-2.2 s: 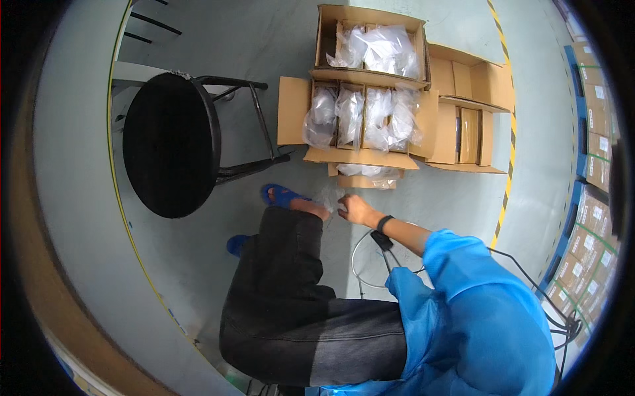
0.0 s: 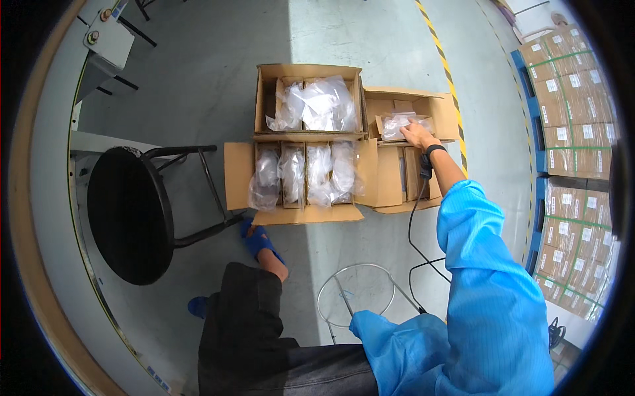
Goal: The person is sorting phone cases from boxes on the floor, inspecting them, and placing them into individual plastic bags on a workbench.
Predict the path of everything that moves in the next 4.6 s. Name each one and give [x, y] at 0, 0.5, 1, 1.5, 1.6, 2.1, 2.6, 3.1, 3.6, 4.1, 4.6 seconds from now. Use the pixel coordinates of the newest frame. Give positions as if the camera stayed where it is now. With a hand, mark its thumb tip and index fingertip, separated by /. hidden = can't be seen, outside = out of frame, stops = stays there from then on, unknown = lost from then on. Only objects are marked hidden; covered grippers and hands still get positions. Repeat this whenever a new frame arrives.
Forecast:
open cardboard carton of small boxes: [405, 176] [405, 176] [405, 176] [408, 174] [407, 176] [394, 221] [393, 230] [401, 238] [411, 252] stops
small brown cardboard phone-case box: [409, 174] [409, 174] [409, 174] [409, 174] [409, 174] [399, 219] [399, 230] [399, 230] [393, 228] [403, 236] outside
right hand: [398, 129]/[402, 132] [385, 126]/[390, 130] [401, 124]/[405, 126] [410, 219]/[411, 214] [408, 213]/[409, 212] [399, 259]/[399, 257] [384, 244]/[382, 238] [350, 261]/[353, 239] [375, 233]/[386, 228] [396, 238]/[402, 244] [456, 366]/[467, 363]

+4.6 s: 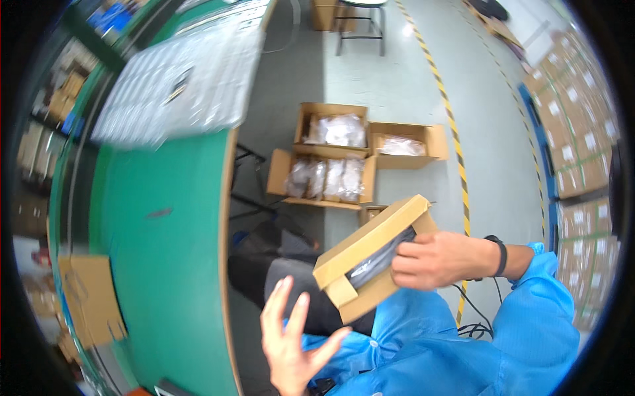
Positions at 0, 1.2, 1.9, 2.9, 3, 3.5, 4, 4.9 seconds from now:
small brown cardboard phone-case box: [374, 257] outside [284, 387] [306, 363] [306, 356] [303, 369] [314, 352] [300, 354]
stack of bagged phone cases: [379, 259] hidden [306, 359] hidden hidden [314, 356] [167, 352] [154, 302]
left hand: [348, 333]/[295, 290] [300, 378]/[256, 355] [314, 362]/[273, 350] [328, 355]/[286, 346] [329, 350]/[285, 343] [325, 341]/[275, 339] [338, 340]/[281, 328] [332, 338]/[276, 335]
right hand: [407, 273]/[415, 267] [318, 351]/[316, 339] [338, 349]/[307, 338] [336, 321]/[321, 321] [336, 317]/[322, 315] [334, 332]/[313, 332] [173, 357]/[143, 307] [175, 298]/[160, 299]

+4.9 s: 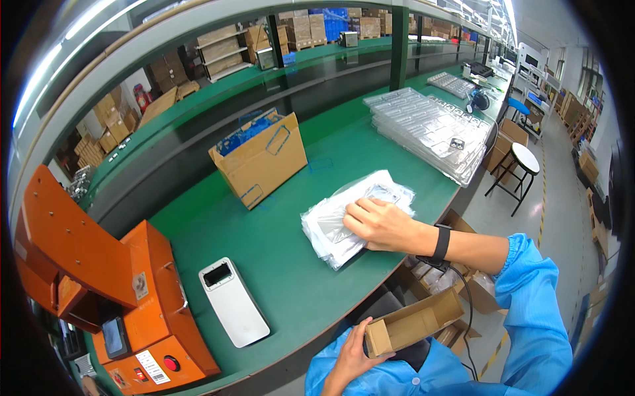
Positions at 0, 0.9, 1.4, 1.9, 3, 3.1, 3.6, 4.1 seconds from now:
small brown cardboard phone-case box: [413, 323] [456, 298] [454, 338] [435, 340] [425, 351] [425, 350] [424, 353] [426, 344]
left hand: [392, 351]/[369, 317] [402, 322]/[396, 285] [404, 325]/[408, 318] [400, 322]/[403, 319] [395, 321]/[397, 318] [396, 321]/[397, 318] [406, 321]/[407, 313] [410, 321]/[415, 313]
right hand: [359, 231]/[356, 221] [488, 301]/[493, 298] [462, 346]/[469, 344] [444, 349]/[450, 348] [422, 352]/[422, 350] [422, 352]/[422, 349] [413, 355]/[417, 351] [416, 349]/[417, 351]

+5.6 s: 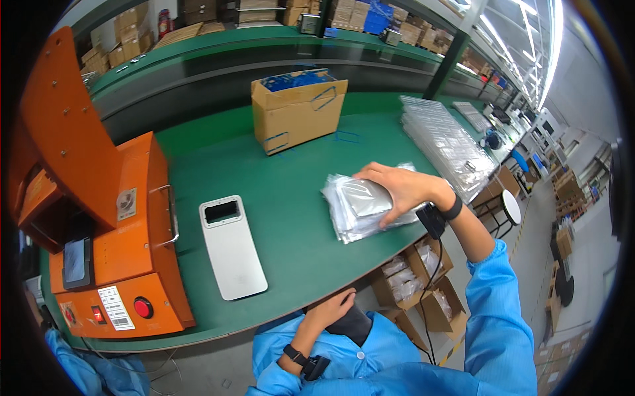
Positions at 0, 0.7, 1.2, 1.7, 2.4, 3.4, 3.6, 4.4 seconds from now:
stack of bagged phone cases: [369, 203] [372, 206] [374, 208] [368, 207] [371, 207] [382, 205] stops
right hand: [384, 227]/[358, 175] [384, 207]/[354, 179] [375, 188]/[353, 179] [364, 172]/[350, 161] [365, 196]/[351, 167] [381, 217]/[361, 171] [375, 187]/[361, 171] [378, 206]/[358, 174]

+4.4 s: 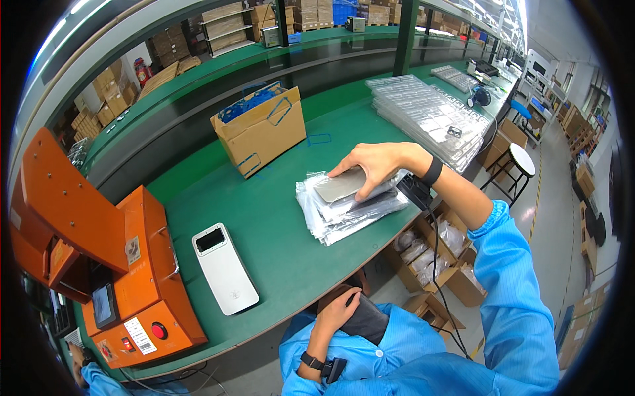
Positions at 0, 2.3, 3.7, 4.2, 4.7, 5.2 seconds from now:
stack of bagged phone cases: [350, 206] [351, 202] [351, 202] [351, 202] [349, 201] [364, 164]
thin bunch of bagged dark phone cases: hidden [346, 165] [333, 126] [283, 280] [282, 282] [277, 275]
left hand: [360, 294]/[359, 289] [360, 294]/[359, 289] [350, 317]/[342, 298] [303, 293]/[270, 266] [298, 287]/[268, 267] [298, 282]/[273, 265]
right hand: [359, 200]/[334, 173] [340, 161]/[344, 163] [325, 122]/[320, 119] [322, 265]/[297, 218] [371, 217]/[335, 175] [363, 186]/[365, 137]

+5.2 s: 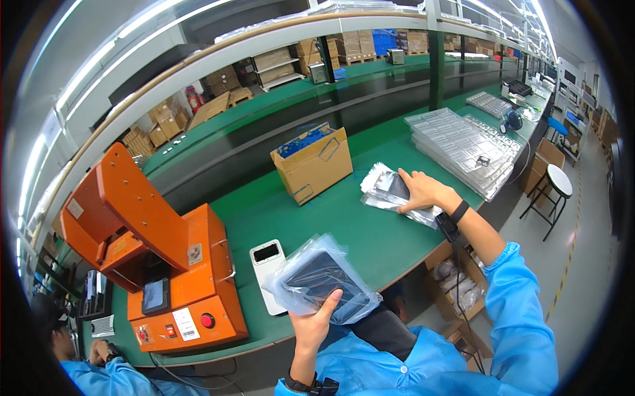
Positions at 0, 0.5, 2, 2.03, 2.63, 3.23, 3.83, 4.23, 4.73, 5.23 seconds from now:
thin bunch of bagged dark phone cases: [319, 283] [262, 257] [328, 113] [326, 117] [330, 188] [336, 219] [332, 216] [328, 215] [336, 224] [331, 222]
left hand: [336, 290]/[316, 275] [283, 279]/[257, 243] [332, 119]/[324, 98] [331, 124]/[323, 102] [334, 189]/[329, 173] [320, 184]/[312, 188] [332, 192]/[304, 192] [329, 193]/[297, 189] [325, 183]/[313, 190] [324, 177]/[308, 192]
right hand: [400, 214]/[402, 170] [488, 251]/[467, 201] [343, 74]/[343, 67] [341, 76]/[341, 73] [336, 151]/[336, 149] [336, 185]/[335, 183] [336, 183]/[335, 180] [331, 179]/[329, 175] [327, 192]/[324, 185] [348, 199]/[341, 181]

